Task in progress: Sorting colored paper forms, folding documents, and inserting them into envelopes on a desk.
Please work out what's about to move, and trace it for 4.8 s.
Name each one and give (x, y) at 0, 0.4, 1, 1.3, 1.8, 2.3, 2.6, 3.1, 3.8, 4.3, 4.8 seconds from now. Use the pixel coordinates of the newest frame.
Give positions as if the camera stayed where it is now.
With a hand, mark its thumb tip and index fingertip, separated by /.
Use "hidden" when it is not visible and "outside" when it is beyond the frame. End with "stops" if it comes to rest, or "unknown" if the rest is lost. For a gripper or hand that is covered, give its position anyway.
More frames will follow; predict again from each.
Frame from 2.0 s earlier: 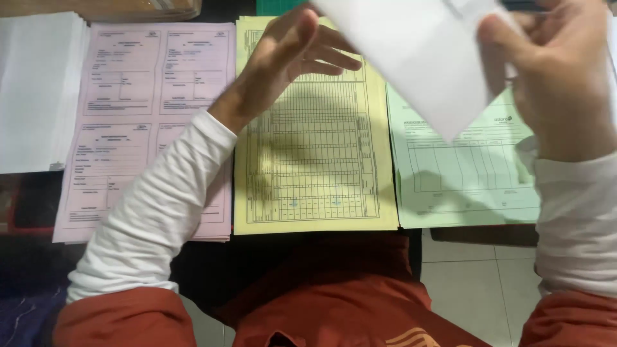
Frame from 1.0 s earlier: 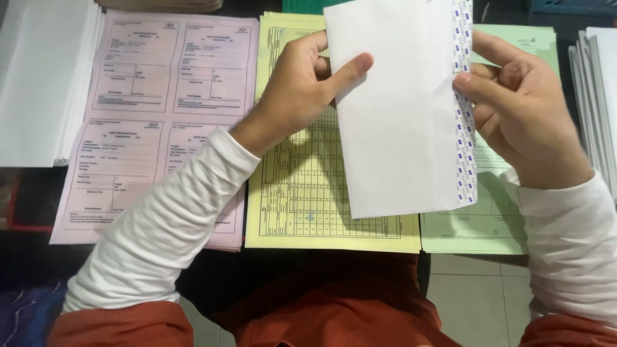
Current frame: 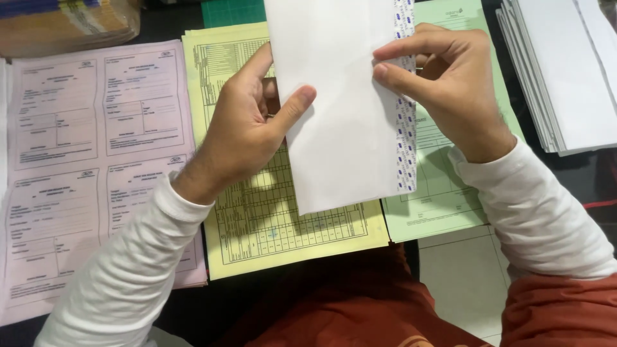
white envelope: (342, 96) (337, 93) (345, 97) (347, 94) (343, 96) (347, 91) (339, 91) (287, 63) (295, 22) (319, 51) (355, 73)
yellow paper form: hidden hidden hidden hidden hidden hidden (391, 127) (425, 56) (346, 181) stops
left hand: (313, 90)/(310, 45) (297, 76)/(305, 39) (288, 76)/(298, 33) (296, 87)/(311, 50) (310, 104)/(311, 67) (297, 83)/(292, 98) (293, 73)/(274, 112) (221, 29)/(229, 53) (236, 40)/(235, 44) (173, 17)/outside (311, 156)/(298, 37)
right hand: (371, 67)/(375, 56) (383, 61)/(383, 34) (387, 58)/(385, 41) (375, 63)/(378, 40) (361, 85)/(364, 61) (364, 87)/(365, 89) (384, 74)/(398, 83) (456, 0)/(463, 5) (405, 28)/outside (429, 37)/(412, 12) (424, 41)/(420, 15)

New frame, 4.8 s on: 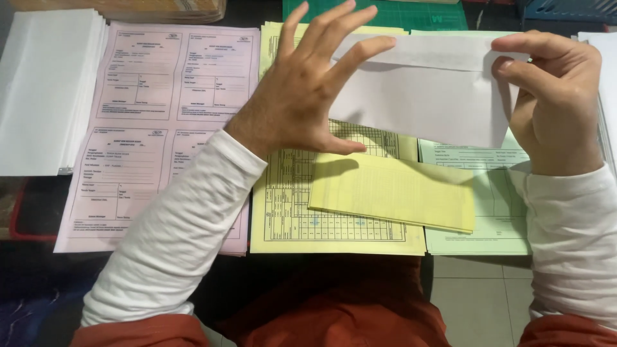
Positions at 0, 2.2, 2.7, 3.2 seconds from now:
white envelope: (422, 87) (98, 103) (10, 100) (18, 110)
left hand: (366, 157)/(389, 43) (122, 77)/(108, 67) (61, 139)/outside (45, 174)/outside

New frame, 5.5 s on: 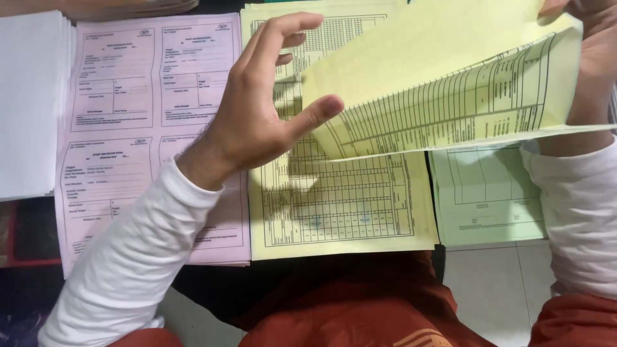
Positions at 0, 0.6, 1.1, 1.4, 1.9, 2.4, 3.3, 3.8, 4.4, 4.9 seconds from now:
yellow paper form: (448, 87) (395, 87) (375, 83) (368, 67) (362, 76) (325, 110) (315, 52) (251, 52) (284, 165) (330, 142)
left hand: (340, 111)/(326, 32) (315, 61)/(313, 42) (324, 85)/outside (309, 73)/outside (284, 49)/outside (241, 13)/(215, 44) (219, 12)/(199, 33) (172, 42)/outside (427, 288)/(329, 287) (348, 250)/(349, 260)
right hand: (577, 27)/(588, 37) (579, 8)/(547, 17) (449, 99)/(435, 62) (446, 96)/(438, 63) (436, 117)/(437, 86) (427, 190)/(434, 130) (464, 62)/(467, 28) (414, 125)/(413, 82) (398, 121)/(376, 117) (406, 98)/(397, 94)

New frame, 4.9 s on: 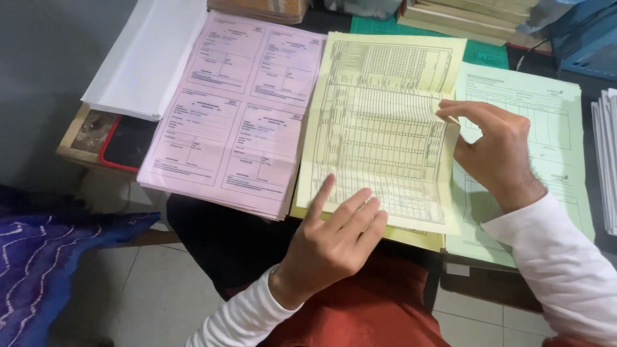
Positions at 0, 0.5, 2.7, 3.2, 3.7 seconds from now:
left hand: (381, 211)/(381, 218) (374, 223)/(376, 222) unknown
right hand: (447, 120)/(442, 113) (441, 137)/(430, 112) (383, 249)/(359, 158) (387, 245)/(359, 163) (376, 228)/(364, 149)

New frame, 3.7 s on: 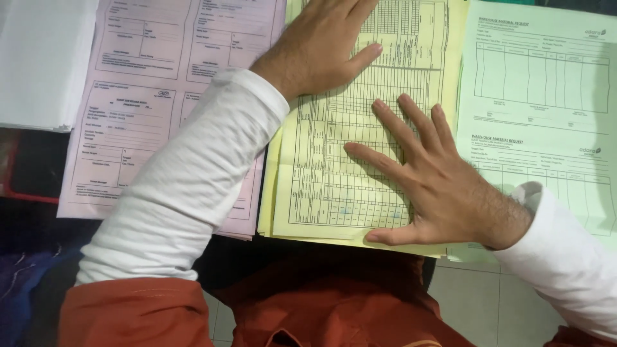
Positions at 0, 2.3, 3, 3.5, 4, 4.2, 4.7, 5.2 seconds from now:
yellow paper form: (364, 116) (355, 130) (344, 143) (364, 135) (372, 128) (369, 127) (377, 112) (408, 121)
right hand: (370, 245)/(349, 145) (360, 217)/(360, 164) (372, 196)/(373, 126) (371, 199)/(372, 124) (369, 201)/(367, 121) (365, 204)/(358, 122) (359, 243)/(366, 181) (495, 257)/(519, 229)

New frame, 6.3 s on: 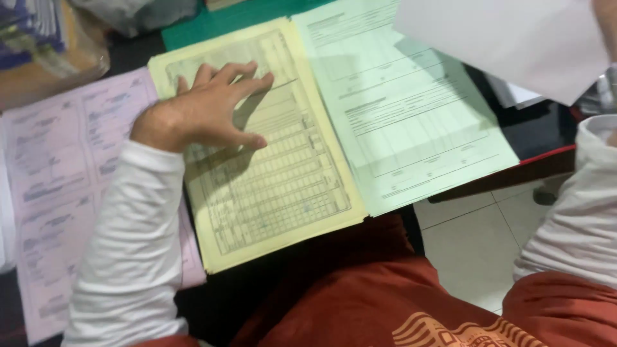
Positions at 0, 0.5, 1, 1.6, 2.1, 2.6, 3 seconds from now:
yellow paper form: (260, 145) (251, 164) stops
white envelope: hidden (304, 113) (282, 87) (293, 85) (283, 79) (272, 56) (355, 19)
left hand: (265, 148)/(273, 78) (236, 72)/(261, 48) (268, 54)/(238, 35) (259, 49)/(259, 47) (269, 56)/(267, 64) (247, 39)/(254, 54) (221, 39)/(219, 65)

